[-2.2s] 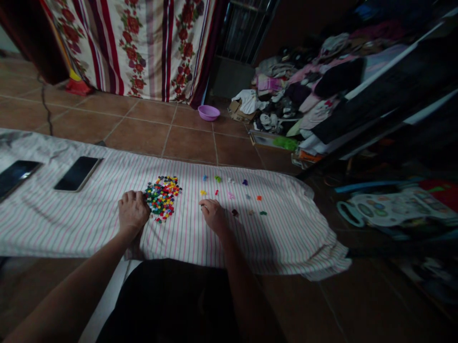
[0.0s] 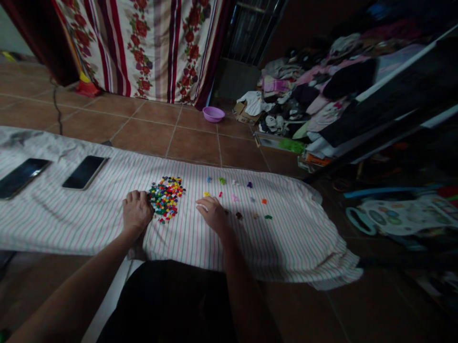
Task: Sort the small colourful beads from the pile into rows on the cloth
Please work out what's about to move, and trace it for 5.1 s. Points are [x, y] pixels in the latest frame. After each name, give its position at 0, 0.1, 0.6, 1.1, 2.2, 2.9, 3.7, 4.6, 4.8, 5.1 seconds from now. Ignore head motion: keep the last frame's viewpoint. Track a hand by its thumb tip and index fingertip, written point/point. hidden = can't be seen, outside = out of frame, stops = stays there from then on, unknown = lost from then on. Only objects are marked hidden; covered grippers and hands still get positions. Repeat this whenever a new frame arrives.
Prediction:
orange bead: hidden hidden hidden [181, 192] [194, 191] [224, 190] [257, 202] [261, 201] hidden hidden
right hand: [197, 207]/[194, 205] [194, 204]/[190, 201] [184, 197]/[183, 193] [182, 196]/[181, 193] [197, 194]/[192, 192] [225, 194]/[221, 189] [260, 205]/[256, 202] [260, 205]/[256, 200] [262, 202]/[258, 197] [234, 200]/[229, 194]

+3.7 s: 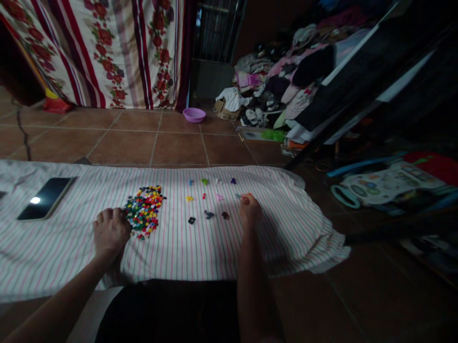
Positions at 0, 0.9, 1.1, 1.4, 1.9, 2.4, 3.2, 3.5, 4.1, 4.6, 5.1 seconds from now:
green bead: hidden hidden hidden hidden hidden hidden hidden [136, 227] [168, 226] [242, 228] [258, 218]
left hand: [124, 217]/[120, 214] [123, 217]/[120, 215] [124, 217]/[122, 215] [120, 221]/[125, 216] [125, 232]/[121, 216] [125, 234]/[120, 217] [124, 234]/[119, 219] stops
right hand: [244, 200]/[241, 197] [244, 200]/[241, 196] [245, 197]/[242, 192] [215, 200]/[210, 194] [163, 233]/[157, 226] [163, 236]/[155, 230] [144, 228]/[142, 223] [142, 227]/[139, 224] [173, 228]/[171, 225] [244, 228]/[240, 225] [262, 219]/[257, 217]

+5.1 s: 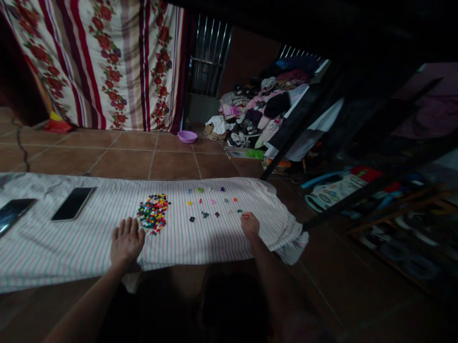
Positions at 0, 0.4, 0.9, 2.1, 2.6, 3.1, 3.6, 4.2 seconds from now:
right hand: [245, 217]/[242, 216] [244, 214]/[241, 214] [243, 213]/[239, 212] [231, 219]/[226, 215] [217, 214]/[212, 213] [217, 220]/[212, 220] [214, 215]/[211, 217] [221, 214]/[216, 212]

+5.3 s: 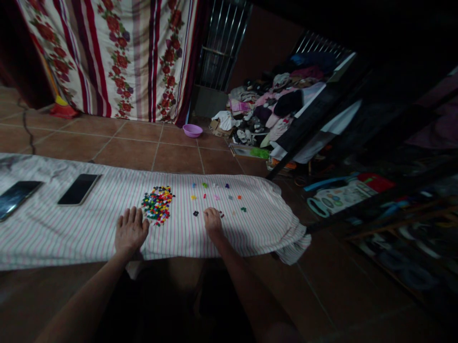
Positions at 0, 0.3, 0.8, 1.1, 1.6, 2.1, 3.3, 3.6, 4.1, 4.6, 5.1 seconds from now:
white bead: hidden hidden hidden [204, 211] [217, 196] [216, 187] stops
right hand: [206, 214]/[201, 215] [206, 214]/[201, 212] [205, 212]/[201, 213] [204, 211]/[201, 213] [216, 200]/[214, 196] [216, 189]/[217, 186] [207, 200]/[202, 196] [179, 217]/[174, 213] [172, 219]/[168, 216] stops

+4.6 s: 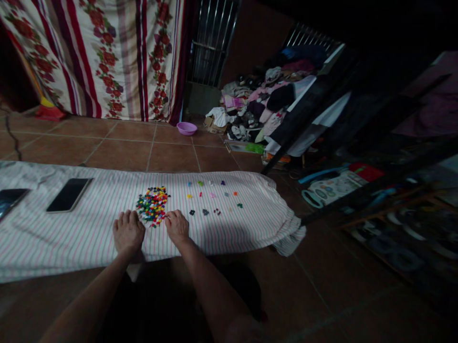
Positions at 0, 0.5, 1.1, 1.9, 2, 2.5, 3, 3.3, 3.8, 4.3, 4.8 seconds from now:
dark red bead: [166, 217] [168, 218] [168, 218] [169, 217] [170, 216] [200, 217] [217, 210] [217, 211] hidden hidden hidden
right hand: [166, 218]/[165, 218] [168, 219]/[166, 219] [170, 221]/[168, 220] [171, 219]/[168, 218] [171, 220]/[169, 219] [202, 220]/[200, 218] [219, 213]/[217, 212] stops

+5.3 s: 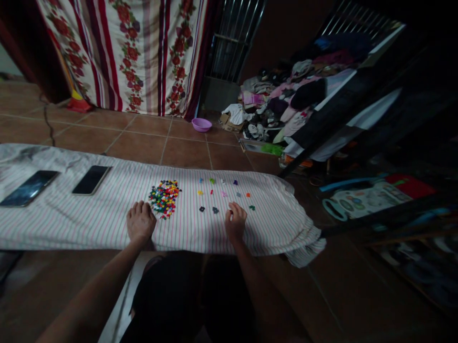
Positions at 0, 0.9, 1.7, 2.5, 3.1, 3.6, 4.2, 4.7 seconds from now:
bright pink-red bead: hidden hidden hidden [176, 208] [178, 210] [180, 206] [216, 194] [213, 193]
right hand: [230, 212]/[228, 204] [178, 211]/[173, 209] [177, 210]/[173, 206] [177, 210]/[175, 209] [179, 212]/[175, 209] [180, 208]/[178, 206] [217, 196]/[214, 193] [213, 196]/[211, 191]

